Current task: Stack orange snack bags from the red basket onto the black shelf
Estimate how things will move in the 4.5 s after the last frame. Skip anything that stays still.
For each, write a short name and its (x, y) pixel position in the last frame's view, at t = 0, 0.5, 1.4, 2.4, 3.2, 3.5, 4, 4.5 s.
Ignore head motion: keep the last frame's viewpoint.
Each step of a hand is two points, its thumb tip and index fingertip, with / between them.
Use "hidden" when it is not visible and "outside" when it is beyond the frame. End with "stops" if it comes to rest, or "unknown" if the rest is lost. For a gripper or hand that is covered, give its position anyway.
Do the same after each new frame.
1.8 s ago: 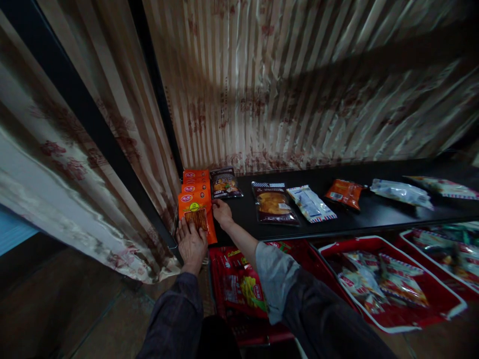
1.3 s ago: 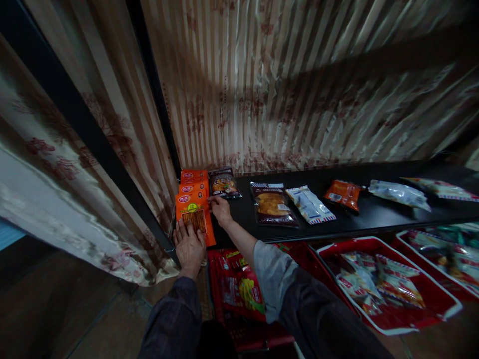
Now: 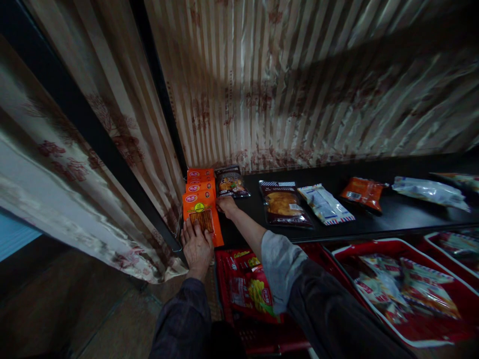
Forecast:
left hand: (204, 232)/(197, 222) (203, 228)/(196, 218) (204, 225)/(196, 216) (203, 227)/(196, 214) (208, 237)/(204, 224) (214, 268)/(213, 250) (272, 338)/(277, 327) (292, 332)/(291, 309)

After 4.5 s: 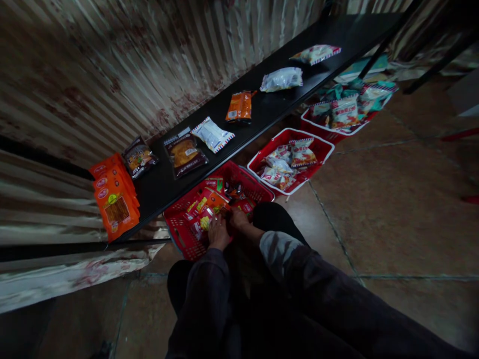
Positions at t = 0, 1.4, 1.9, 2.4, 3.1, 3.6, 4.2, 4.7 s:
orange snack bag: hidden hidden (203, 236) (201, 237) (199, 240) (212, 230) (210, 242) (206, 247)
left hand: (225, 233)/(225, 220) (210, 237)/(209, 235) (210, 238)/(207, 234) unknown
right hand: (231, 218)/(229, 212) (220, 240)/(220, 242) (235, 218)/(235, 219) (229, 218)/(228, 217) (217, 241)/(209, 232) (221, 232)/(221, 233) (219, 247)/(221, 245) (216, 249)/(216, 248)

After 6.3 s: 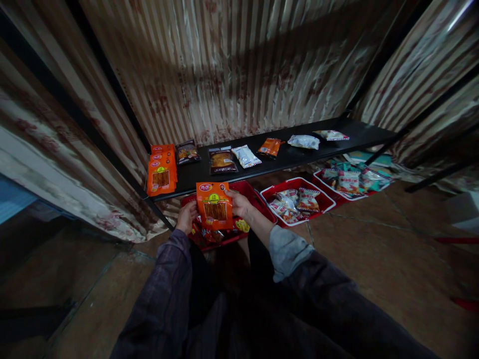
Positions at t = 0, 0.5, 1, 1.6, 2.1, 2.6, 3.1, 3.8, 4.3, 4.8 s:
orange snack bag: (215, 206) (215, 207) (212, 204) (206, 191) (210, 184) (207, 185) (204, 187) (203, 193) (197, 196) (207, 201)
left hand: (196, 201)/(197, 204) (202, 208)/(201, 209) (201, 203)/(200, 205) (195, 192)/(193, 195) (204, 204)/(202, 189) (204, 209)/(197, 188) (200, 213)/(194, 193) (202, 199)/(198, 191) (191, 200)/(195, 199) (196, 198)/(204, 197)
right hand: (223, 193)/(220, 190) (221, 190)/(215, 190) (221, 188)/(215, 188) (226, 208)/(223, 199) (226, 202)/(225, 194) (223, 202)/(222, 194) (221, 203)/(220, 195) (210, 207)/(206, 202) (203, 226)/(196, 220) (220, 186)/(218, 183)

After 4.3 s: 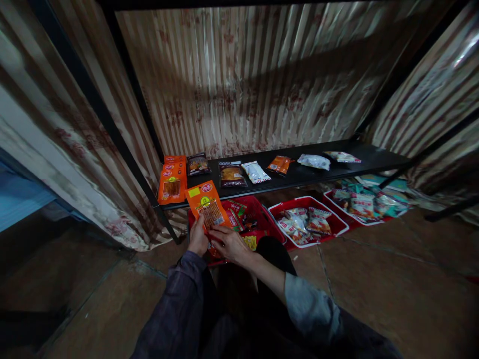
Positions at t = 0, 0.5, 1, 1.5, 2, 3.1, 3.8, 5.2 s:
orange snack bag: (209, 209) (218, 216) (230, 220) (230, 223) (228, 221) (214, 222) (206, 209) (217, 201)
left hand: (203, 213)/(206, 213) (208, 212)/(216, 212) (215, 209)/(223, 212) (213, 201)/(211, 201) (211, 205)/(209, 204) (201, 220)/(201, 216) (193, 210)/(193, 205) (221, 211)/(222, 205)
right hand: (214, 242)/(206, 234) (233, 201)/(230, 199) (239, 202)/(240, 204) (241, 205)/(239, 207) (238, 204)/(237, 205) (222, 203)/(222, 202) (224, 220)/(222, 216) (215, 218)/(215, 203)

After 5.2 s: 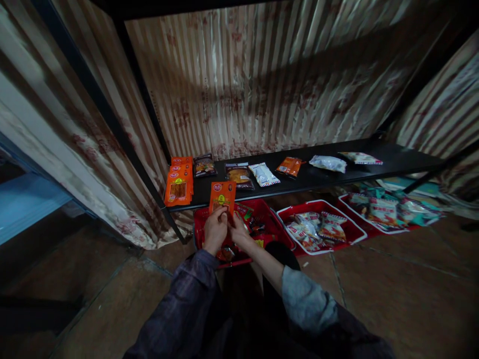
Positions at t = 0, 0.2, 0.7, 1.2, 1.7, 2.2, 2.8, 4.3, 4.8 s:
orange snack bag: (222, 205) (224, 208) (223, 209) (214, 208) (203, 204) (195, 199) (194, 194) (180, 186) (178, 186)
left hand: (226, 215)/(227, 209) (221, 216)/(222, 211) (210, 218)/(207, 215) (206, 224)/(202, 217) (195, 219)/(192, 213) (187, 212)/(185, 208) (186, 208)/(184, 203) (180, 197)/(172, 191) (181, 196)/(172, 190)
right hand: (219, 222)/(220, 207) (226, 218)/(224, 208) (227, 213)/(227, 209) (220, 212)/(220, 209) (208, 210)/(208, 205) (202, 203)/(203, 203) (201, 199)/(201, 197) (190, 189)/(188, 188) unknown

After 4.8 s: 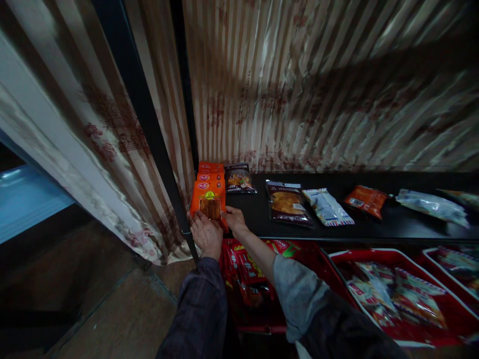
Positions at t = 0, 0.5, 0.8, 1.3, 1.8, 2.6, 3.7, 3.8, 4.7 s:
left hand: (211, 222)/(200, 210) (211, 222)/(204, 209) (211, 216)/(210, 207) (213, 213)/(208, 202) (216, 213)/(209, 201) (215, 210)/(211, 197) stops

